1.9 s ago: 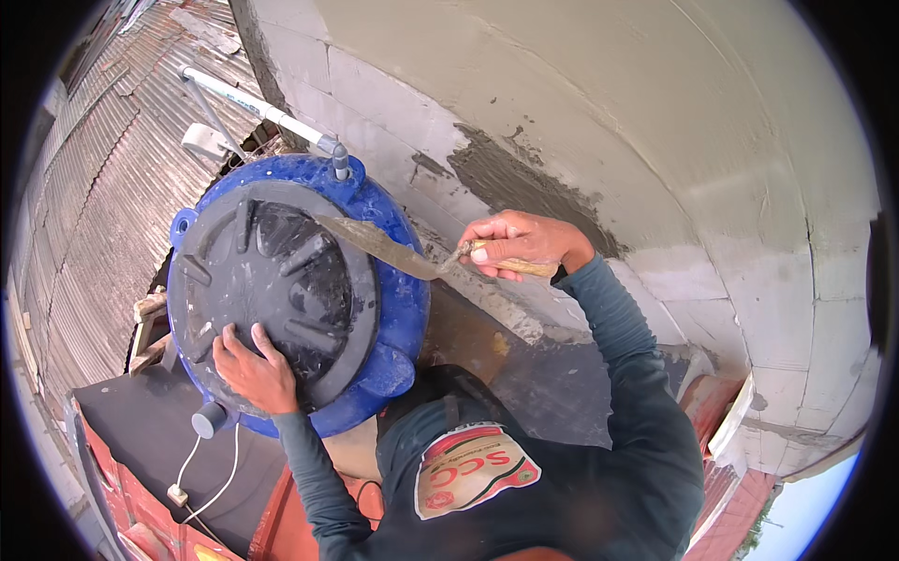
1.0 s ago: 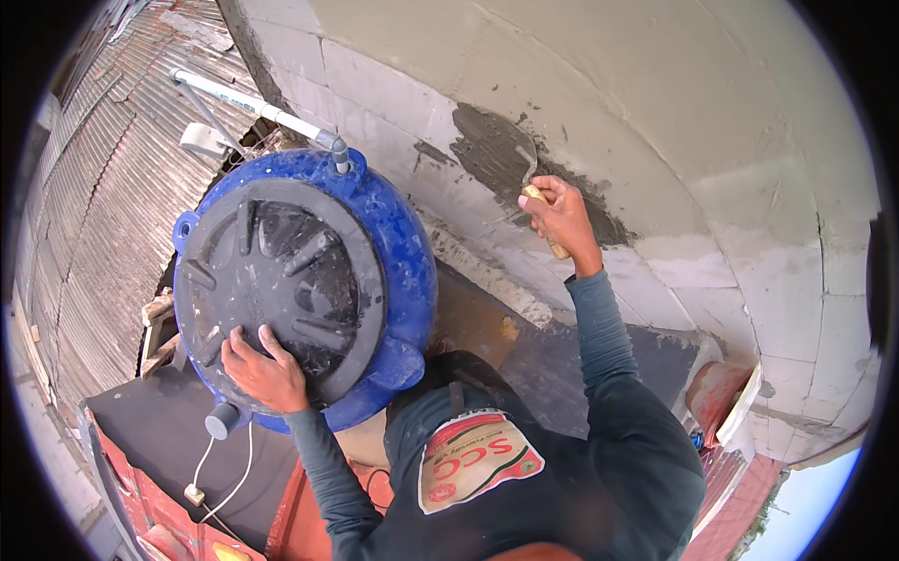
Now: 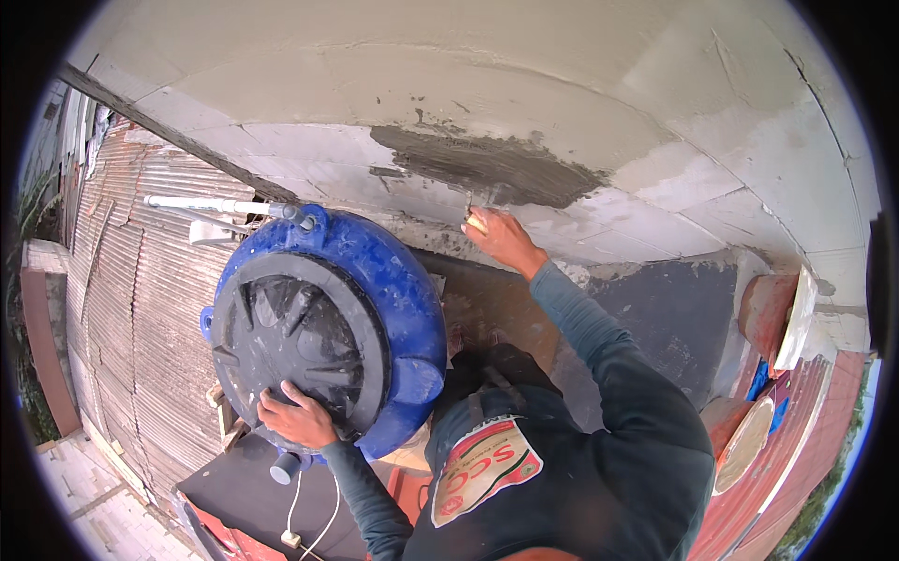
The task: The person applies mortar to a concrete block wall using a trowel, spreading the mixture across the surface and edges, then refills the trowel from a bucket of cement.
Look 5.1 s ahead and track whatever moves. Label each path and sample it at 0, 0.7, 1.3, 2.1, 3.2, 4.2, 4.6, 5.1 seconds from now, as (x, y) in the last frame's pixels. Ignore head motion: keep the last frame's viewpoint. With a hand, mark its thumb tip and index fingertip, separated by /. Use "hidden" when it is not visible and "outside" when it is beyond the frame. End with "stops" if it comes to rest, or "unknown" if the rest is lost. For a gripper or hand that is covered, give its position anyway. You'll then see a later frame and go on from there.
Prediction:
metal trowel with wooden handle: (468, 194) (474, 198) (491, 187) (518, 195) (540, 208) (597, 207) (589, 272) (439, 296)
right hand: (468, 228)/(475, 213) (499, 206)/(510, 220) (524, 207)/(523, 219) (547, 218)/(550, 225) (569, 231)/(571, 236) (630, 228)/(627, 242) (625, 298)/(627, 288) (497, 319)/(499, 291)

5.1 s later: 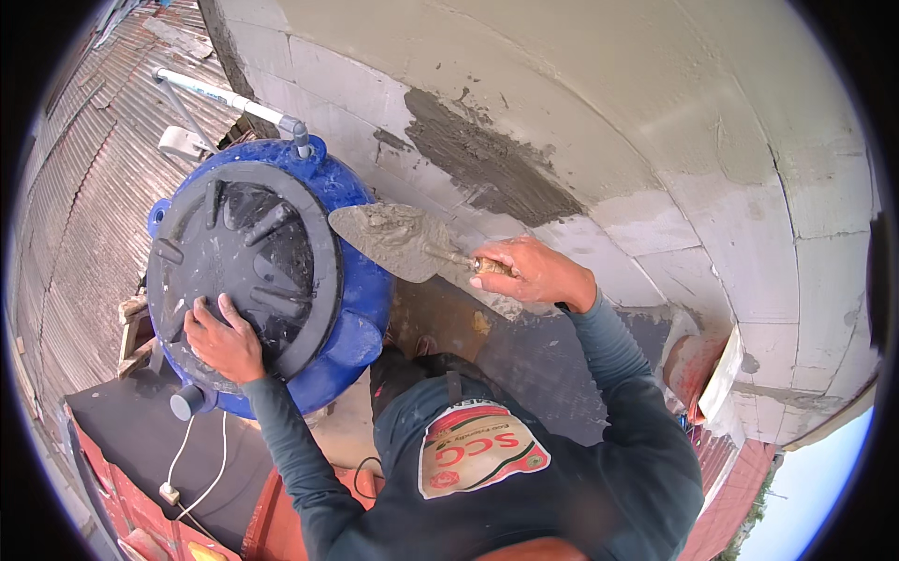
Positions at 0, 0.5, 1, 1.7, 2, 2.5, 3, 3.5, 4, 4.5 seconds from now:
metal trowel with wooden handle: (426, 250) (378, 249) (399, 262) (475, 293) (484, 314) (519, 359) (635, 240) (582, 226) (599, 251) (599, 240)
left hand: (221, 296)/(198, 299) (224, 299)/(201, 302) (223, 301)/(200, 302) (221, 303)/(197, 297) (207, 303)/(189, 295) (200, 301)/(183, 294) (202, 299)/(185, 294) (196, 302)/(182, 297) stops
right hand: (478, 284)/(479, 264) (426, 271)/(433, 259) (439, 288)/(447, 277) (500, 317)/(507, 307) (515, 334)/(520, 322) (556, 360)/(560, 363) (650, 278)/(644, 277) (578, 276)/(586, 262) (597, 285)/(607, 272) (593, 271)/(597, 261)

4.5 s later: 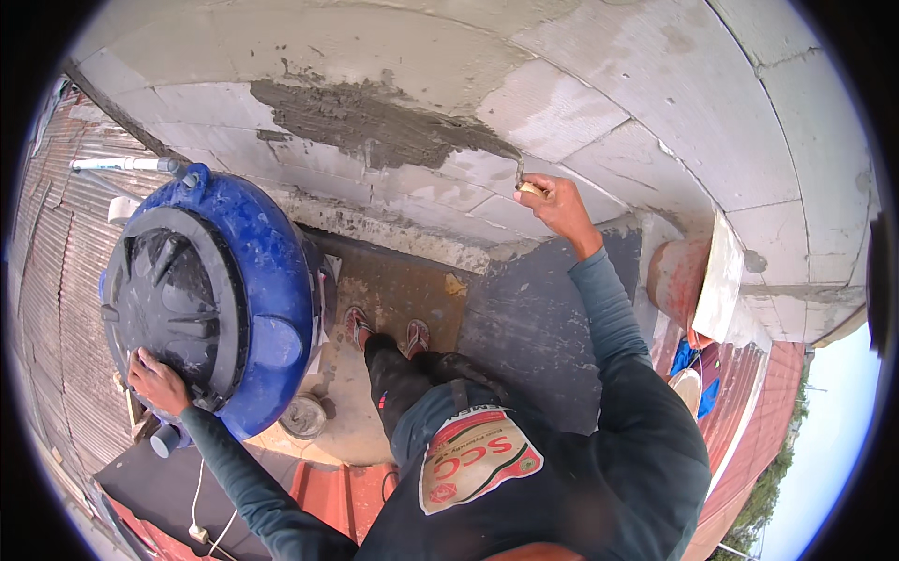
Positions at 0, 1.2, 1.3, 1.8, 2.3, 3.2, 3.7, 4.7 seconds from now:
metal trowel with wooden handle: (514, 157) (495, 159) (498, 162) (518, 172) (532, 159) (529, 159) (513, 149) (502, 149)
right hand: (516, 194)/(521, 182) (502, 207)/(509, 196) (501, 209)/(509, 198) (526, 215)/(535, 201) (538, 193)/(542, 186) (534, 195)/(540, 189) (524, 193)/(525, 187) (505, 184)/(508, 178)

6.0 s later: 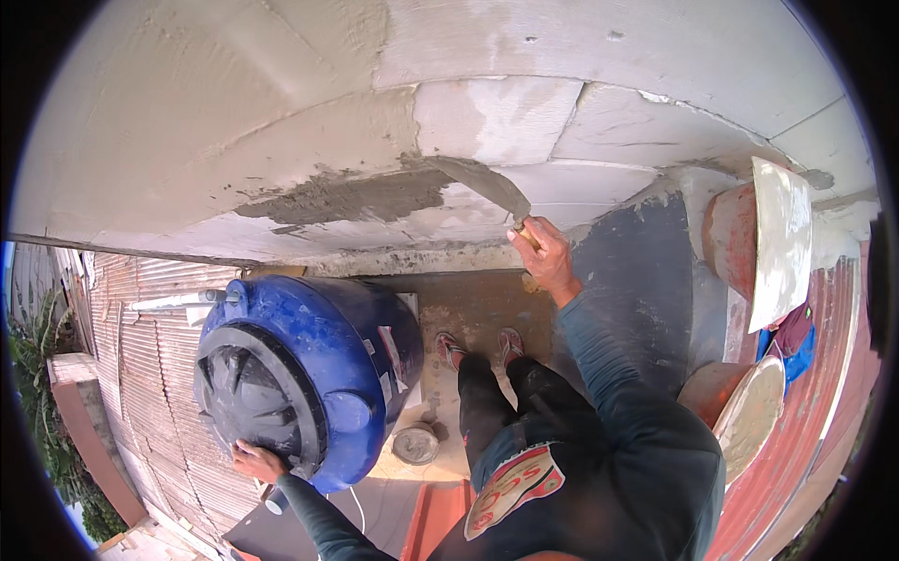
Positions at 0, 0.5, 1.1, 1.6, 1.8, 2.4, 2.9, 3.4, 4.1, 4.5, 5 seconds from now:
metal trowel with wooden handle: (506, 195) (515, 173) (535, 157) (528, 154) (536, 154) (516, 158) (333, 231) (403, 186) (379, 184) (403, 183) (370, 194)
right hand: (513, 236)/(521, 220) (536, 214)/(541, 196) (558, 209)/(567, 188) (548, 193)/(556, 177) (557, 206)/(565, 191) (529, 202)/(541, 192) (347, 262)/(352, 246) (414, 227)/(427, 212) (395, 233)/(407, 207) (423, 231)/(428, 208) (396, 234)/(398, 214)

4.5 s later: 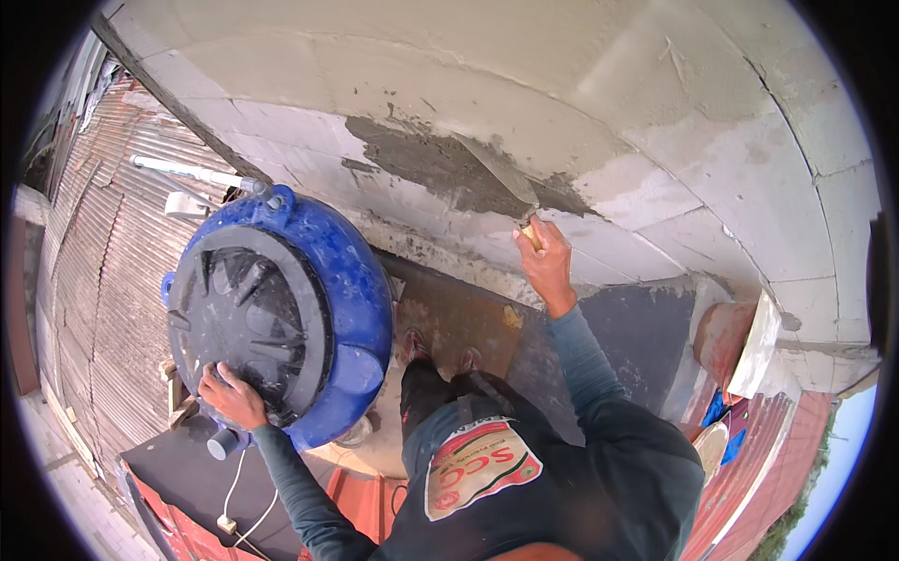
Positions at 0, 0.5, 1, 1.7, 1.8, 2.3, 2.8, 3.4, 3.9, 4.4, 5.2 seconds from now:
metal trowel with wooden handle: (520, 188) (485, 180) (464, 188) (462, 188) (481, 188) (487, 209) (469, 213) (492, 177) (417, 163) (426, 189) (513, 197)
right hand: (518, 234)/(528, 218) (491, 225)/(498, 209) (472, 226)/(481, 213) (455, 224)/(463, 218) (476, 227)/(483, 221) (487, 238)/(494, 231) (474, 246)/(481, 235) (495, 223)/(506, 210) (420, 201)/(432, 195) (417, 223)/(429, 216) (510, 237)/(513, 228)

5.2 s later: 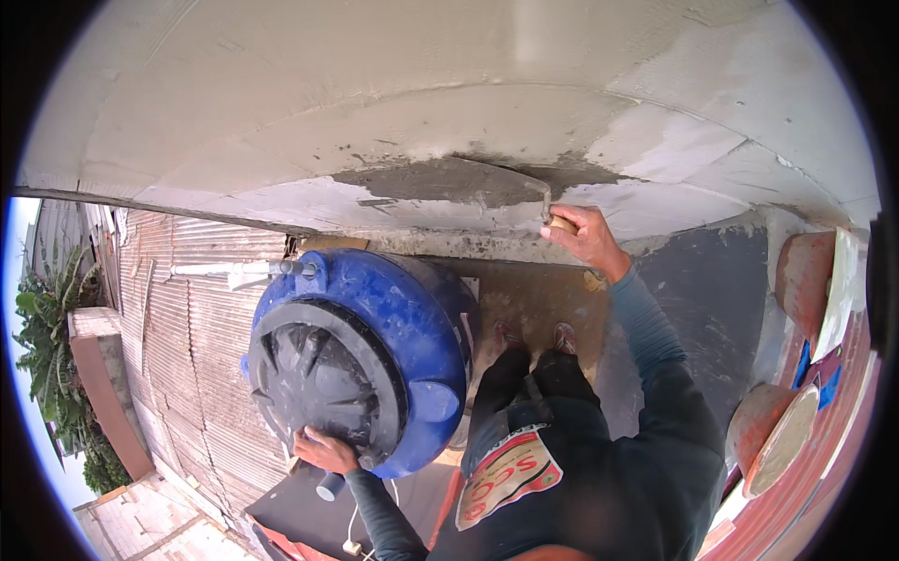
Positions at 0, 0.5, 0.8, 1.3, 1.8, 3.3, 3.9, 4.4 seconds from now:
metal trowel with wooden handle: (534, 184) (533, 174) (518, 203) (536, 203) (520, 214) (581, 275) (571, 279) (571, 273)
left hand: (305, 428)/(299, 430) (308, 425)/(298, 428) (310, 423)/(299, 426) (311, 424)/(300, 427) (306, 424)/(294, 427) (334, 177)/(333, 176) (341, 169)/(336, 169) (340, 170)/(331, 176)
right hand: (543, 230)/(546, 216) (549, 223)/(558, 207) (525, 243)/(535, 228) (544, 247)/(553, 227) (521, 252)/(529, 231) (592, 322)/(608, 315) (579, 322)/(594, 316) (580, 313)/(595, 306)

